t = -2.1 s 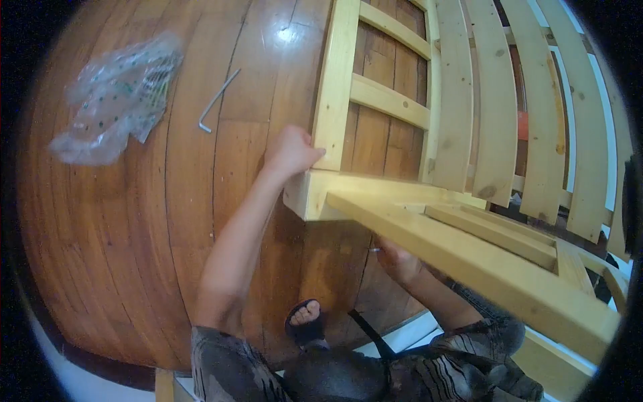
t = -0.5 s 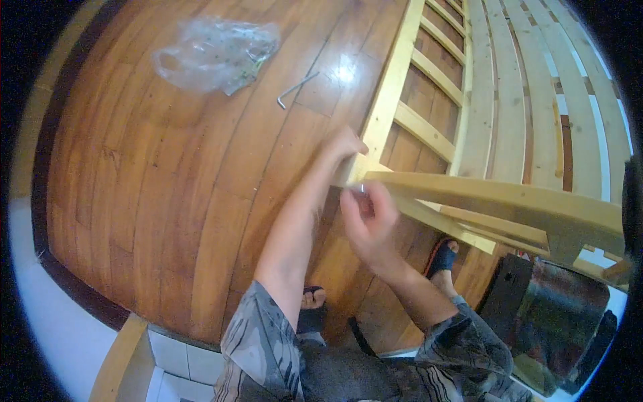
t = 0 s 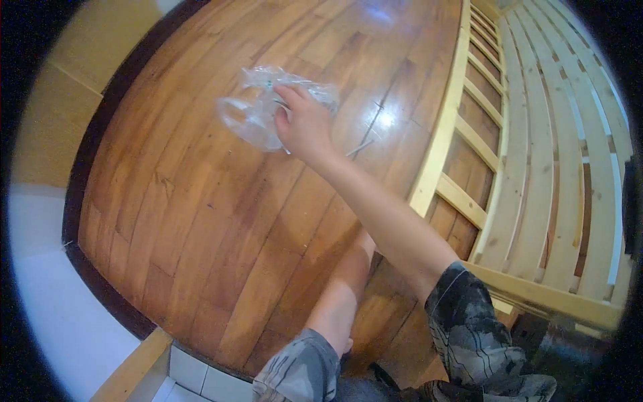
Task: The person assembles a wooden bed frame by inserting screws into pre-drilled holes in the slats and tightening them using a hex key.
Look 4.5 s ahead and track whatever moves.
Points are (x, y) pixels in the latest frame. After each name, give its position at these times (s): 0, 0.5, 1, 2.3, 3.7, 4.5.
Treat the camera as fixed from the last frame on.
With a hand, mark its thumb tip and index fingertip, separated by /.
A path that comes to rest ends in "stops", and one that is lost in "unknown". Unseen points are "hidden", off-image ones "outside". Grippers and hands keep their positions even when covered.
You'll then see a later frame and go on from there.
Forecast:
clear plastic bag of hardware: (263, 106) (289, 126) (316, 128) (306, 114) stops
silver L-shaped hex key: (286, 150) hidden hidden hidden (369, 289) (365, 295)
right hand: (281, 105)/(282, 90) (307, 134)/(311, 132) (321, 138)/(333, 138) (373, 284)/(371, 285) (378, 272)/(372, 275) (379, 277)/(371, 275)

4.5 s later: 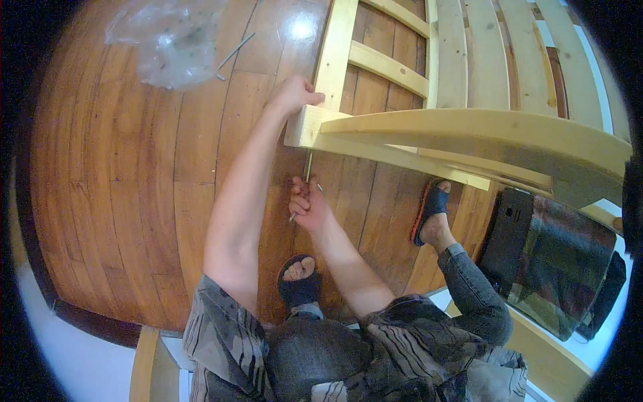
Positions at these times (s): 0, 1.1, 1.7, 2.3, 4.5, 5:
silver L-shaped hex key: (304, 204) (312, 199) (302, 204) (302, 190) hidden hidden
left hand: (320, 99)/(309, 96) (319, 98)/(307, 96) (320, 100)/(308, 99) (316, 110)/(308, 102) (316, 104)/(311, 105) (305, 92)/(302, 85)
right hand: (313, 178)/(303, 179) (310, 179)/(305, 182) (314, 169)/(319, 177) (310, 158)/(312, 168) unknown

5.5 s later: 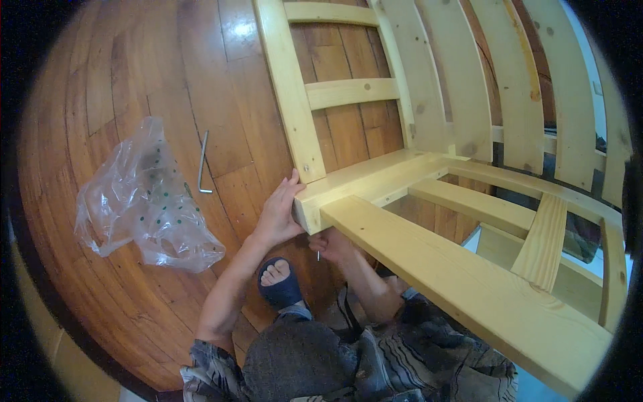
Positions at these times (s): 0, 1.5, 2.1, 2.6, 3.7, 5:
silver L-shaped hex key: (318, 254) (333, 223) (339, 242) (352, 238) (310, 226) (318, 235)
long metal screw: hidden hidden (327, 217) (327, 217) (312, 212) (309, 211)
left hand: (310, 219)/(305, 186) (299, 254)/(287, 243) (327, 234)/(329, 238) (334, 260)/(332, 254) (302, 219)/(303, 218) (303, 217)/(304, 215)
right hand: (321, 219)/(316, 221) (340, 222)/(338, 217) (338, 245)/(339, 242) (344, 248)/(334, 248) (310, 231)/(304, 246) (325, 250)/(333, 250)

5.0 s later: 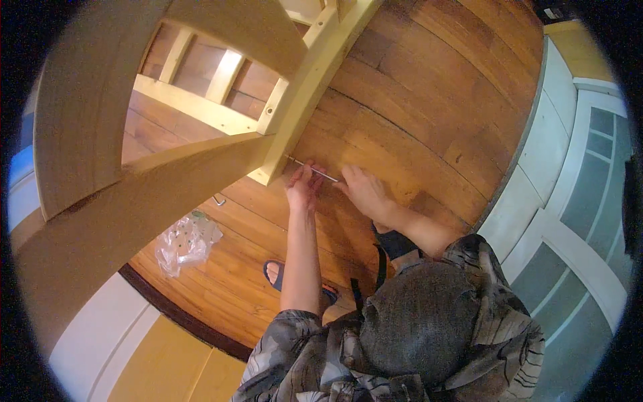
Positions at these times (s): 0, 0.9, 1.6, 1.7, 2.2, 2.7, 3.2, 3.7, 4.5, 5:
silver L-shaped hex key: (218, 200) (218, 200) (218, 200) (218, 200) (261, 202) (310, 205) (314, 172) stops
silver L-shaped hex key: (321, 173) (316, 178) (318, 174) (320, 191) (252, 204) stops
left hand: (306, 166)/(310, 162) (302, 166)/(306, 162) (300, 168)/(303, 161) (298, 177)/(302, 172) (215, 188)/(205, 194) (314, 209)/(315, 205) (319, 175)/(320, 172) (323, 175)/(324, 171) (319, 174)/(319, 174) (314, 171)/(316, 168)
right hand: (339, 182)/(351, 176) (329, 190)/(334, 199) (335, 171)/(343, 183) (331, 196)/(338, 203) (331, 210)/(338, 205) (324, 223)/(330, 215) (344, 192)/(340, 184) (345, 192)/(343, 183) (345, 198)/(345, 193) (342, 182)/(346, 191)

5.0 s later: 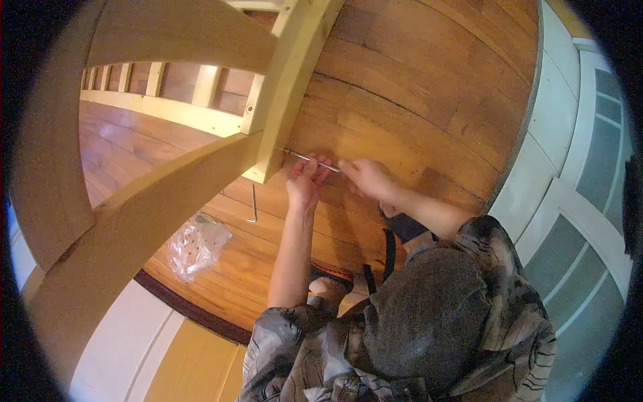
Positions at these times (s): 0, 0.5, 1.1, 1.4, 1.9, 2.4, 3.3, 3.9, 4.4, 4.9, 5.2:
left hand: (311, 161)/(313, 157) (310, 157)/(314, 153) (297, 157)/(300, 153) stops
right hand: (341, 169)/(347, 177) (340, 165)/(344, 168) (330, 180)/(337, 172) (334, 155)/(333, 170) (328, 173)/(333, 187) (330, 168)/(335, 168) (332, 170)/(337, 186) (334, 160)/(340, 168) (334, 168)/(340, 169) (337, 159)/(336, 173) (334, 171)/(343, 171)

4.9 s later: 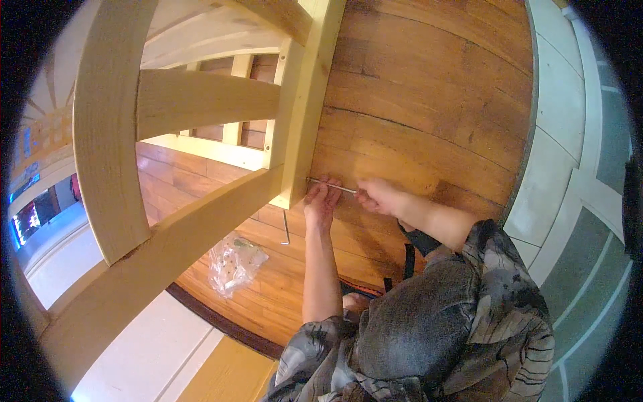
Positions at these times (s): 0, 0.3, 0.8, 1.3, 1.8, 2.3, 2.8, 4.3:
right hand: (357, 182)/(358, 195) (355, 194)/(363, 193) (354, 190)/(359, 200) (356, 182)/(361, 195) (354, 192)/(360, 197) (357, 184)/(356, 192) (353, 194)/(355, 202) (349, 196)/(357, 193)

